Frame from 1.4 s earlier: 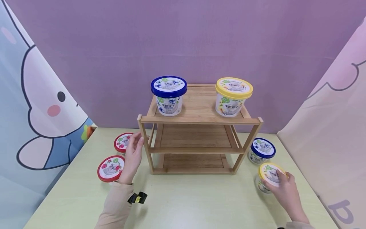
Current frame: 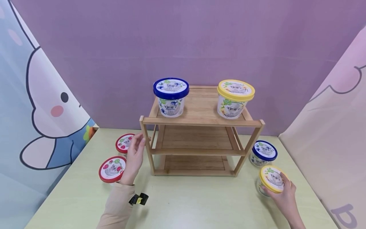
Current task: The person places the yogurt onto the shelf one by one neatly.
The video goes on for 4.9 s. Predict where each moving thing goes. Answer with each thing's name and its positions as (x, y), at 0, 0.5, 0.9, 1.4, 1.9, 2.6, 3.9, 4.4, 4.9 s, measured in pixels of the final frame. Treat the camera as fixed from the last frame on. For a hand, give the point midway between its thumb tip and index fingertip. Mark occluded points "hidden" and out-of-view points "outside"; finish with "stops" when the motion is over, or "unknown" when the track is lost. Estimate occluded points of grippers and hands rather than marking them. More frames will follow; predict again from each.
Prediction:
yogurt tub with yellow lid: (271, 181) (271, 180) (272, 181) (272, 178) (268, 174) (245, 167) (205, 152) (186, 147) (177, 141)
right hand: (273, 182) (273, 183) (273, 182) (274, 178) (270, 175) (245, 170) (204, 153) (185, 147) (176, 140)

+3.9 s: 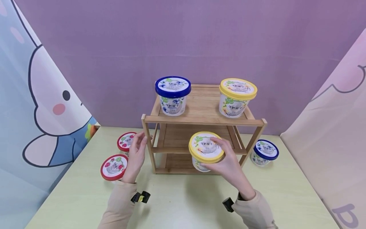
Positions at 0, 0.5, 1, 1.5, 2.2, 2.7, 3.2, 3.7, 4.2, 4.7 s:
yogurt tub with yellow lid: (206, 151) (188, 145) (179, 140) (174, 137) (173, 135) stops
right hand: (205, 152) (187, 146) (178, 139) (172, 131) (171, 126) (170, 125) (171, 126) (172, 126) (177, 131) (184, 139)

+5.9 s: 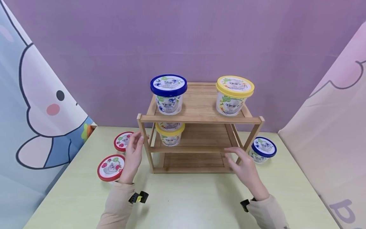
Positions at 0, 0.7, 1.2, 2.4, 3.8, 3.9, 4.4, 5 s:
right hand: (225, 154) (252, 158) (260, 156) (260, 146) (264, 149) stops

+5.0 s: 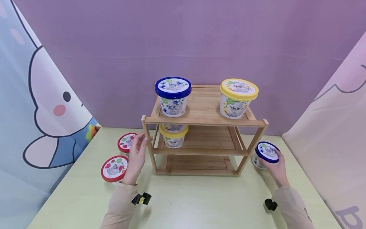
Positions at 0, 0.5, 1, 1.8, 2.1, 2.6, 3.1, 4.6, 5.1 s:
yogurt tub with blue lid: (266, 155) (270, 154) (272, 155) (276, 159) (275, 160) (266, 161) (251, 158) (230, 138) (228, 136)
right hand: (268, 153) (272, 153) (274, 155) (279, 159) (279, 163) (270, 163) (255, 161) (232, 133) (232, 128)

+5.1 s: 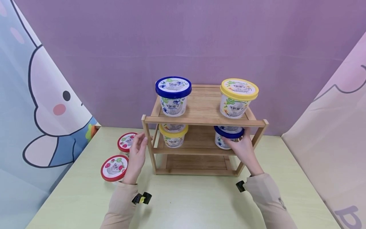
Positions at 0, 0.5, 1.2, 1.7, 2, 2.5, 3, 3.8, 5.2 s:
right hand: (232, 128) (231, 126) (230, 128) (233, 132) (236, 135) (245, 144) (262, 146) (262, 139) (257, 136)

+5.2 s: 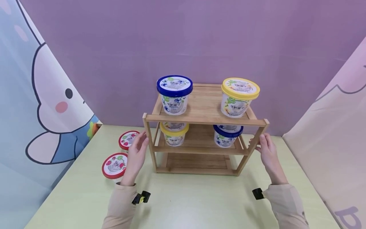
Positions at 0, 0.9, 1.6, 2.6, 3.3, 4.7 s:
left hand: (146, 135) (124, 149) (117, 165) (119, 171) (124, 168) (124, 168)

